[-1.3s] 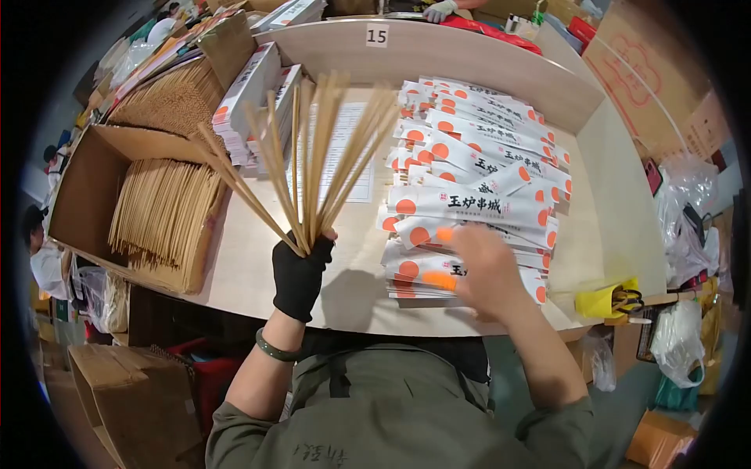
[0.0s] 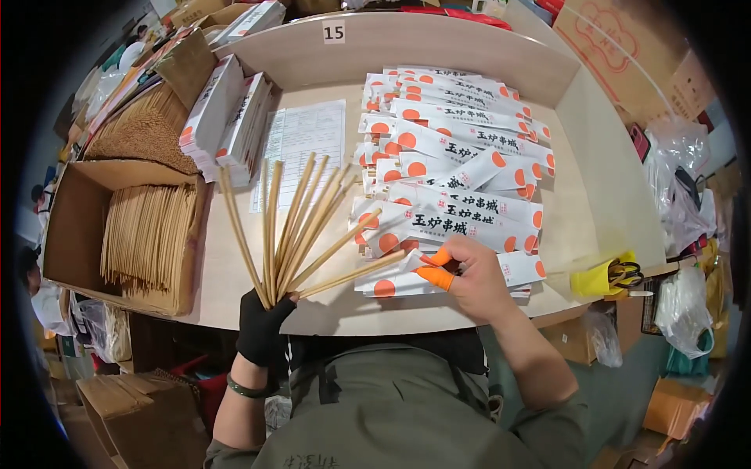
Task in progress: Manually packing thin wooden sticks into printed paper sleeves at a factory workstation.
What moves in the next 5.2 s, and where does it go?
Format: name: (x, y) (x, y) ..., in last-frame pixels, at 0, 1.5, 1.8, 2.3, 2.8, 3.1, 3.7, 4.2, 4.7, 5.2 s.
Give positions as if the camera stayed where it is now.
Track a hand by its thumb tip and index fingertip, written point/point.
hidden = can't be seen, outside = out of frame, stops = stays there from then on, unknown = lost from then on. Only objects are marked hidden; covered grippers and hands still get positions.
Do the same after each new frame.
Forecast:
bunch of wooden sticks: (287, 234) (269, 227) (264, 230) (259, 197) (269, 253) (262, 257) (232, 233) (275, 228) (275, 246) (282, 251)
printed white paper sleeve: (464, 265) (447, 196) (447, 196) (447, 196) (447, 196) (439, 206) hidden hidden hidden hidden
printed white paper sleeve: hidden (450, 253) (459, 260) (441, 219) (437, 202) (434, 206) (444, 181) hidden hidden hidden
printed white paper sleeve: hidden hidden hidden (449, 276) (449, 276) (449, 276) (451, 276) (448, 278) (462, 257) (464, 257)
left hand: (295, 300)/(290, 294) (285, 290)/(285, 289) (275, 294)/(274, 292) (313, 251)/(328, 245) (298, 270)/(305, 263) (270, 276)/(265, 278) (271, 272)/(271, 264) (295, 280)/(300, 275) (283, 300)/(285, 298) (276, 307)/(270, 299)
right hand: (424, 274)/(434, 270) (414, 264)/(432, 264) (418, 271)/(434, 268) (360, 267)/(352, 243) (258, 283)/(271, 254) (464, 235)/(452, 186) (407, 318)/(397, 289) (402, 293)/(410, 288) (420, 267)/(434, 263) (421, 277)/(425, 266)

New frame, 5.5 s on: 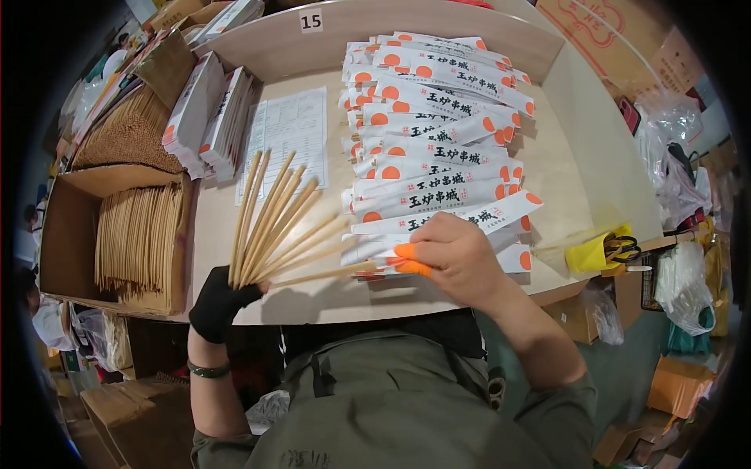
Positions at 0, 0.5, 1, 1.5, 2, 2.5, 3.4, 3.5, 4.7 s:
bunch of wooden sticks: (268, 229) (279, 191) (256, 222) (278, 240) (273, 202) (269, 223) (269, 244) (271, 246) (276, 202)
printed white paper sleeve: (460, 226) (441, 206) stops
printed white paper sleeve: hidden (443, 250) (446, 245) (451, 247) (413, 186) stops
printed white paper sleeve: hidden hidden hidden hidden (440, 246) (444, 255) (448, 246) (448, 244) (457, 238)
left hand: (266, 288)/(263, 283) (289, 247)/(294, 250) (270, 276)/(273, 274) (275, 280)/(276, 275) (286, 255)/(290, 253) (280, 274)/(280, 280) (269, 296)/(265, 292) (267, 298)/(263, 293) (275, 258)/(278, 250)
right hand: (406, 266)/(409, 256) (402, 283)/(399, 269) (405, 258)/(415, 254) (396, 270)/(398, 258) (403, 282)/(398, 271) (399, 274)/(404, 272) (413, 263)/(413, 256) (413, 267)/(412, 259) (394, 259)/(393, 245)

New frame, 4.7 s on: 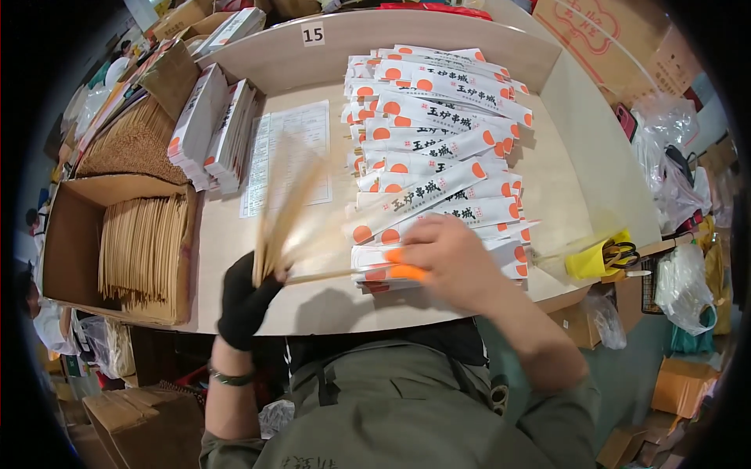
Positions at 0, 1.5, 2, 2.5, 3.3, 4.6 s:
bunch of wooden sticks: (282, 217) (260, 242) (267, 190) (286, 239) (266, 260) (285, 242)
printed white paper sleeve: (458, 250) (423, 192) stops
printed white paper sleeve: hidden (450, 256) (435, 217) (435, 217) (435, 217) hidden
printed white paper sleeve: hidden hidden (433, 265) (442, 256) (454, 249) (426, 214)
left hand: (282, 271)/(284, 263) (267, 301)/(264, 304) (292, 244)/(300, 244) (296, 290)/(299, 284) (277, 307)/(272, 301) (293, 296)/(292, 292)
right hand: (397, 272)/(395, 258) (415, 279)/(419, 269) (387, 273)/(389, 259) (405, 272)/(415, 268) (412, 264)/(419, 257) (411, 256)/(424, 253)

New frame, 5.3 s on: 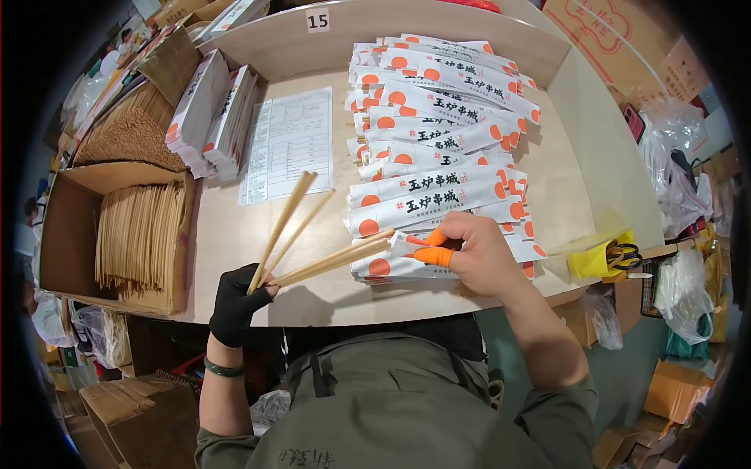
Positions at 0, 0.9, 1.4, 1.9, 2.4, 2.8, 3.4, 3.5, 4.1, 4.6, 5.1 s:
bunch of wooden sticks: (285, 234) (290, 207) (286, 235) (319, 264) (315, 279) (264, 173) (322, 209) (323, 218) (338, 262) (336, 267) (332, 291)
printed white paper sleeve: (464, 247) (466, 180) (466, 180) (466, 180) (466, 180) (466, 180) hidden hidden hidden hidden hidden
printed white paper sleeve: hidden (449, 267) (470, 230) (475, 239) (474, 250) (446, 210) (433, 205) stops
printed white paper sleeve: hidden hidden hidden hidden hidden hidden (458, 259) (456, 260) (451, 248) (450, 242) (446, 255)
left hand: (274, 291)/(274, 290) (282, 253)/(277, 252) (284, 284)/(285, 283) (281, 293)/(278, 286) (271, 292)/(270, 287) (310, 221)/(327, 213) (298, 262)/(309, 265) (296, 272)/(310, 274) (288, 308)/(290, 301) (289, 310)/(290, 298) (294, 309)/(295, 293)
right hand: (421, 260)/(432, 253) (404, 290)/(398, 280) (422, 248)/(438, 248) (425, 254)/(433, 246) (416, 262)/(420, 254) (367, 253)/(364, 236) (412, 287)/(406, 276) (410, 284)/(411, 276) (413, 257)/(433, 254) (412, 262)/(421, 257) (396, 283)/(396, 269)

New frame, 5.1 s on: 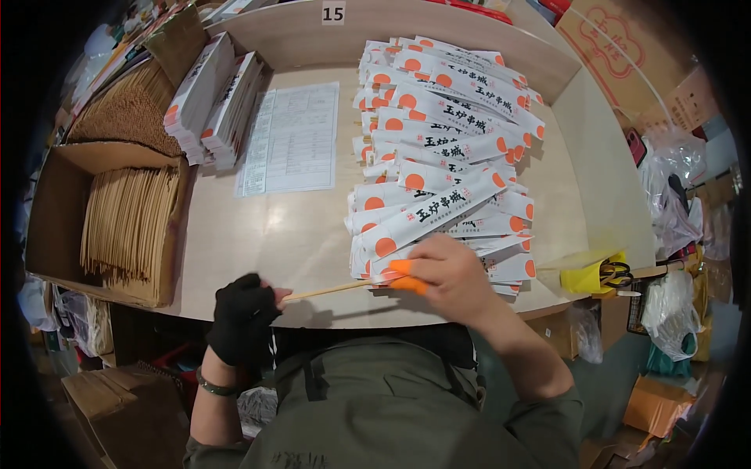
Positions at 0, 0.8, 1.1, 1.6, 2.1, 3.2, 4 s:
thick bunch of wooden sticks: hidden hidden hidden (252, 222) (261, 218) (256, 235) (284, 264)
printed white paper sleeve: (452, 260) (452, 187) (451, 167) stops
printed white paper sleeve: hidden hidden (443, 257) (453, 261) (453, 261) (451, 264) (466, 248)
left hand: (289, 306)/(290, 290) (165, 247)/(144, 241) (162, 247)/(153, 247) (275, 260)/(271, 261) (328, 289)/(323, 274) (282, 287)/(275, 276) (257, 278)/(250, 261)
right hand: (396, 285)/(396, 272) (437, 231)/(437, 201) (415, 260)/(416, 241) (248, 273)/(259, 202) (305, 284)/(331, 209) (390, 280)/(397, 273) (395, 271)/(399, 263)

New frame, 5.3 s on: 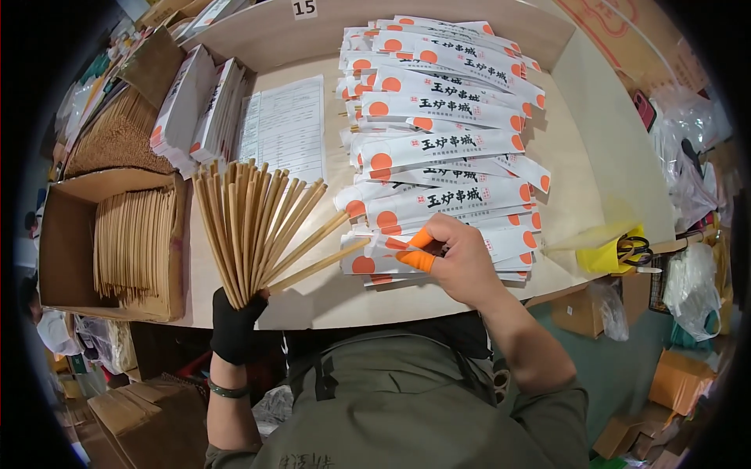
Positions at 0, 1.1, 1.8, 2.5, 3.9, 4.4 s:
thick bunch of wooden sticks: (249, 234) (246, 211) (244, 233) (261, 184) (257, 228) (260, 180)
printed white paper sleeve: (452, 244) (426, 206) (426, 206) hidden hidden hidden
printed white paper sleeve: hidden (440, 252) (452, 230) (441, 193) (441, 193) hidden
printed white paper sleeve: hidden hidden hidden (448, 260) (457, 245) (423, 183)
left hand: (262, 294)/(260, 291) (276, 265)/(272, 262) (267, 298)/(264, 297) (297, 246)/(296, 244) (260, 292)/(257, 282) (298, 250)/(296, 249)
right hand: (403, 258)/(416, 253) (396, 280)/(394, 269) (400, 242)/(412, 239) (402, 283)/(395, 274) (412, 267)/(415, 253) (395, 276)/(390, 256)

